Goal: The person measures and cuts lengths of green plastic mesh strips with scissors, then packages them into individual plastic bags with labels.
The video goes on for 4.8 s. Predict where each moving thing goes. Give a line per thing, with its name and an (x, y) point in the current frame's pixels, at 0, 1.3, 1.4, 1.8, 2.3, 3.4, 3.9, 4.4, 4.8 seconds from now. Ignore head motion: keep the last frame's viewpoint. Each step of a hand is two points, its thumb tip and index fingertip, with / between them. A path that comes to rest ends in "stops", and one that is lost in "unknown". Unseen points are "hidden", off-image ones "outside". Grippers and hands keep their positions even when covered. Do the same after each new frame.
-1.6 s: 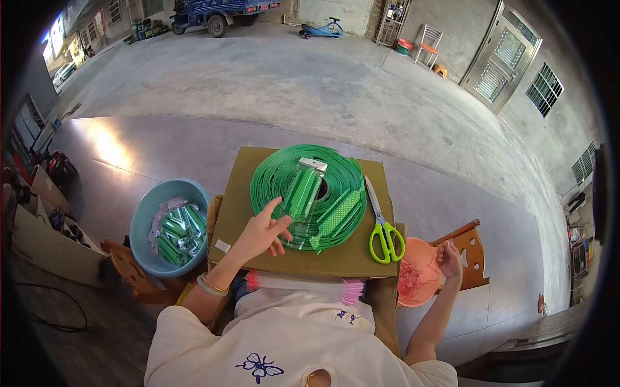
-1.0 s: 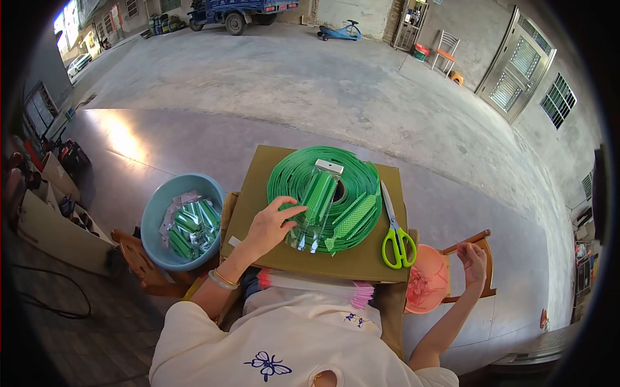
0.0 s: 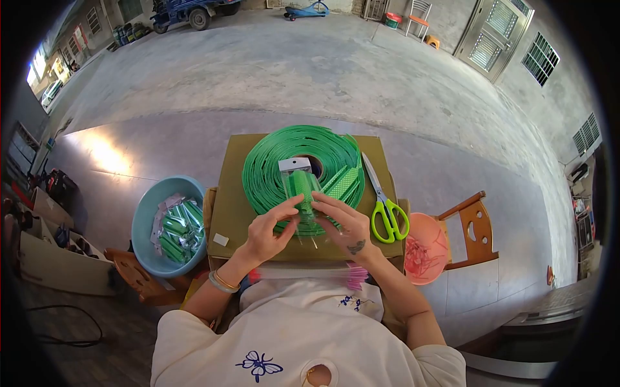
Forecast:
clear packet of folded green mesh: (301, 191) (295, 195) (295, 195) (295, 196) (293, 196) (159, 189) (178, 220) hidden hidden
length of green mesh strip: (341, 185) (341, 185) (341, 185) (341, 185) (341, 185) (341, 185) (341, 185) (278, 108) (165, 189)
left hand: (295, 218)/(297, 211) (285, 232)/(282, 236) (285, 232)/(282, 237) (284, 234)/(281, 238) (286, 234)/(282, 239) (178, 205)/(177, 205) (306, 180)/(298, 161) (246, 97)/(256, 97) (214, 182)/(205, 150)
right hand: (319, 218)/(316, 201) (310, 232)/(313, 236) (310, 232)/(314, 235) (311, 231)/(323, 230) (319, 224)/(318, 219) (388, 187)/(390, 184) (384, 204)/(387, 198) (379, 204)/(382, 200) (379, 203)/(381, 200)

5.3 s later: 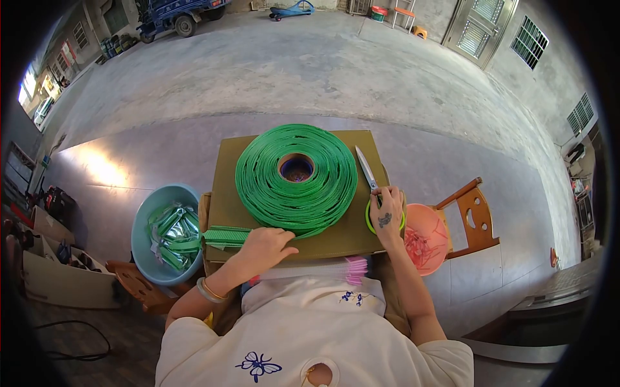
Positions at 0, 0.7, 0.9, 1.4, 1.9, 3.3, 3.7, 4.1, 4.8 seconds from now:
scissors with lime-green handles: (376, 192) (375, 193) (375, 193) (375, 192) (400, 179) (331, 211) (331, 213) (336, 211) (372, 187)
length of green mesh strip: (225, 237) (240, 231) (213, 228) (241, 237) (331, 219) (266, 203) (266, 204) (266, 202) (251, 188)
left hand: (296, 251)/(288, 241) (225, 235)/(224, 216) (283, 251)/(271, 234) (312, 251)/(305, 243) (350, 199)/(340, 197) (293, 171)/(295, 171) (293, 172)/(294, 174) (293, 173)/(292, 177) (307, 148)/(304, 154)
right hand: (375, 197)/(378, 194) (375, 211)/(391, 202) (374, 212)/(391, 203) (374, 211)/(390, 204) (395, 191)/(392, 197) (351, 230)/(344, 244) (344, 232)/(344, 244) (342, 232)/(345, 238) (369, 202)/(379, 190)

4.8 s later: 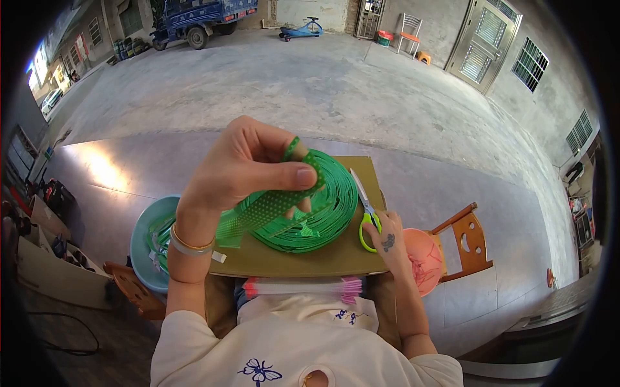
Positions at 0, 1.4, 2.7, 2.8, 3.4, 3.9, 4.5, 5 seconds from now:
length of green mesh strip: (266, 206) (299, 199) (304, 178) (300, 174) (334, 167) (352, 173) (321, 189) (357, 177)
left hand: (316, 175)/(312, 180) (321, 179)/(327, 170) (307, 169)/(311, 160) (321, 151)/(323, 145) (315, 173)/(316, 165) (266, 208)/(268, 204) (350, 154)/(352, 149) (316, 194)/(328, 192)
right hand: (366, 225)/(376, 214) (339, 172)/(311, 156) (356, 140)/(328, 136) (345, 145)/(298, 137) (354, 135)/(344, 134) (397, 146)/(389, 139) (361, 157)/(316, 153) (378, 147)/(372, 145)

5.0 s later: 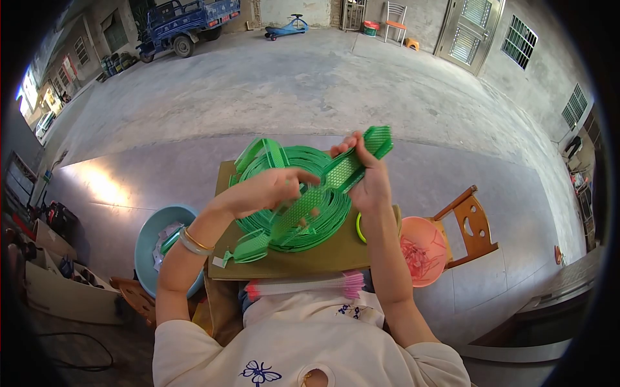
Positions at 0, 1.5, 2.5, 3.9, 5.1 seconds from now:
length of green mesh strip: (344, 171) (310, 212) (303, 196) (327, 185) (346, 179)
left hand: (302, 192)/(316, 189) (318, 170)/(318, 167) (293, 176)/(302, 172) (292, 216)/(308, 202) (315, 214)/(310, 181)
right hand: (364, 138)/(357, 136) (315, 190)/(286, 192) (312, 208)/(309, 192) (333, 178)/(311, 180) (345, 174)/(330, 171)

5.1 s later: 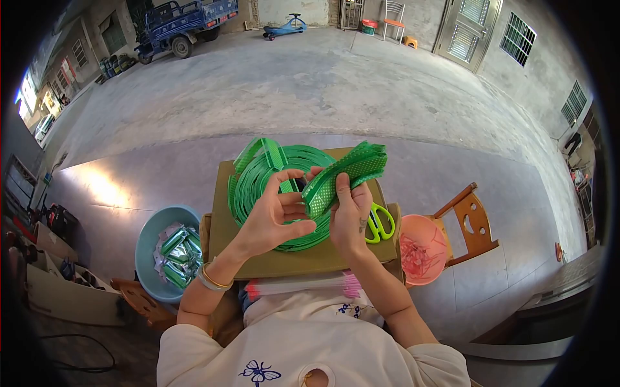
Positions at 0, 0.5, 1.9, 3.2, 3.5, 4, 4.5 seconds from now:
length of green mesh strip: (344, 177) (340, 175) (336, 184) (291, 205) (292, 205) (293, 207) (292, 195)
clear plastic bag with white header: hidden hidden hidden (267, 172) (259, 169) (266, 157) (280, 165)
left hand: (313, 213)/(308, 179) (312, 216)/(314, 204) (308, 283)/(305, 276) (262, 173)/(264, 160) (270, 188)/(271, 163) (273, 208)/(297, 197) (271, 199)/(290, 188)
right hand: (343, 173)/(328, 169) (332, 178)/(319, 172) (333, 188)/(324, 201) (293, 213)/(289, 226) (289, 199)/(281, 209) (290, 207)/(284, 219) (294, 195)/(283, 205)

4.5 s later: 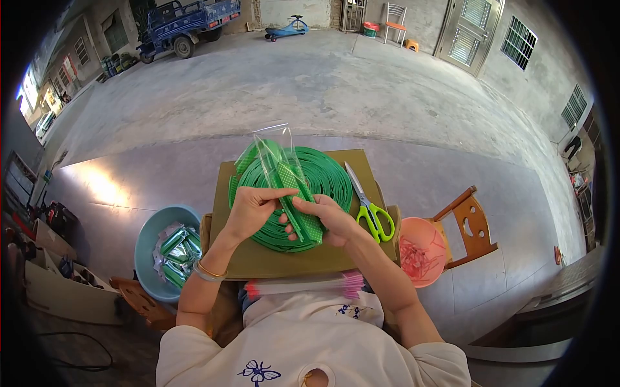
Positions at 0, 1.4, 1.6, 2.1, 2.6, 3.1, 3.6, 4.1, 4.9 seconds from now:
length of green mesh strip: (294, 196) (265, 185) (263, 187) (262, 194) (280, 197) stops
clear plastic bag with white header: (282, 166) (263, 183) (261, 185) (261, 193) (280, 198) stops
left hand: (273, 200)/(292, 189) (287, 227)/(291, 190) (284, 224)/(278, 187) (284, 224)/(274, 200) (293, 235)/(285, 204) (291, 246)/(282, 215) (268, 231)/(260, 212) (262, 230)/(259, 212) (281, 233)/(289, 227)
right hand: (296, 196)/(284, 206) (280, 214)/(280, 198) (279, 221)/(279, 207) (294, 231)/(296, 223) (409, 180)/(411, 183) (396, 236)/(393, 234) (408, 234)/(405, 233) (426, 230)/(422, 234) (430, 201)/(428, 203)

